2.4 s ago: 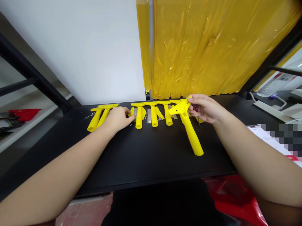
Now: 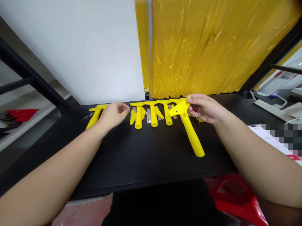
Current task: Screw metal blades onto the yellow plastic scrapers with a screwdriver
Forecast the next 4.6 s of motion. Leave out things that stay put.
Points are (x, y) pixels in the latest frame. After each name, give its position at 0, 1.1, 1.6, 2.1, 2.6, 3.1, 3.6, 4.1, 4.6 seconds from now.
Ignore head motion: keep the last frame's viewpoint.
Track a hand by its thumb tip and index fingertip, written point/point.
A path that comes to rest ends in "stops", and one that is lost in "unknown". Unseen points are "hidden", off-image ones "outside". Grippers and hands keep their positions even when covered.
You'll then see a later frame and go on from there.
yellow plastic scraper: (190, 128) (117, 117) (120, 117) (124, 116) stops
yellow plastic scraper: (104, 108) (104, 108) (104, 108) (104, 108) (104, 108) (102, 119) (98, 121) (91, 121) (130, 111)
small red-handled screwdriver: (196, 112) (186, 113) (187, 114) (190, 113) (191, 113) (197, 109) (197, 109) (197, 109) (193, 107)
left hand: (130, 112)/(129, 111) (120, 117)/(116, 119) (122, 117)/(121, 117) (125, 115)/(123, 113) (126, 115)/(124, 113) (110, 115)/(103, 112) (106, 117)/(99, 116) (101, 116)/(93, 117) (127, 119)/(128, 115)
right hand: (184, 101)/(190, 105) (178, 105)/(179, 105) (179, 105)/(181, 106) (180, 104)/(182, 104) (181, 103)/(183, 104) (188, 98)/(190, 99) (188, 98)/(190, 99) (188, 98)/(190, 99) (190, 94)/(189, 98)

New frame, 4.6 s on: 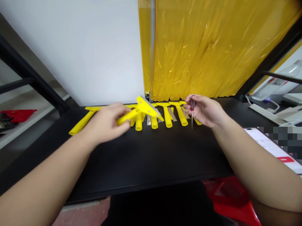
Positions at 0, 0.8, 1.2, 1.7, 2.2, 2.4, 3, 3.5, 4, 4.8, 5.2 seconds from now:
yellow plastic scraper: (134, 114) (159, 144) stops
small red-handled screwdriver: (193, 110) (175, 123) (174, 123) (174, 122) stops
left hand: (128, 121)/(129, 117) (152, 148)/(163, 145) stops
right hand: (191, 98)/(189, 101) (172, 117)/(174, 122) (172, 118)/(174, 122) (169, 123)/(176, 117) (176, 113)/(175, 115) (177, 110)/(175, 115) (177, 103)/(173, 116) (174, 104)/(170, 114) (172, 108)/(170, 117) (173, 108)/(168, 116) (175, 107)/(173, 116)

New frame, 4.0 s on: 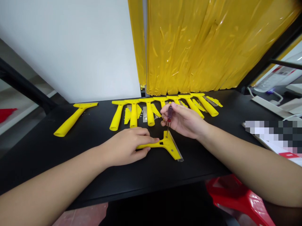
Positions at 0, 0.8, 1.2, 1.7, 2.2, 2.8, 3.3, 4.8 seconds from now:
small red-handled screwdriver: (169, 119) (170, 120) (170, 121) (170, 120) (170, 120) (178, 129) (176, 133) (176, 134)
right hand: (170, 103)/(168, 113) (171, 102)/(165, 112) (173, 102)/(171, 112) (172, 101)/(173, 113) (171, 100)/(172, 113) (180, 111)/(181, 125) (178, 119)/(178, 129) (180, 123)/(177, 137)

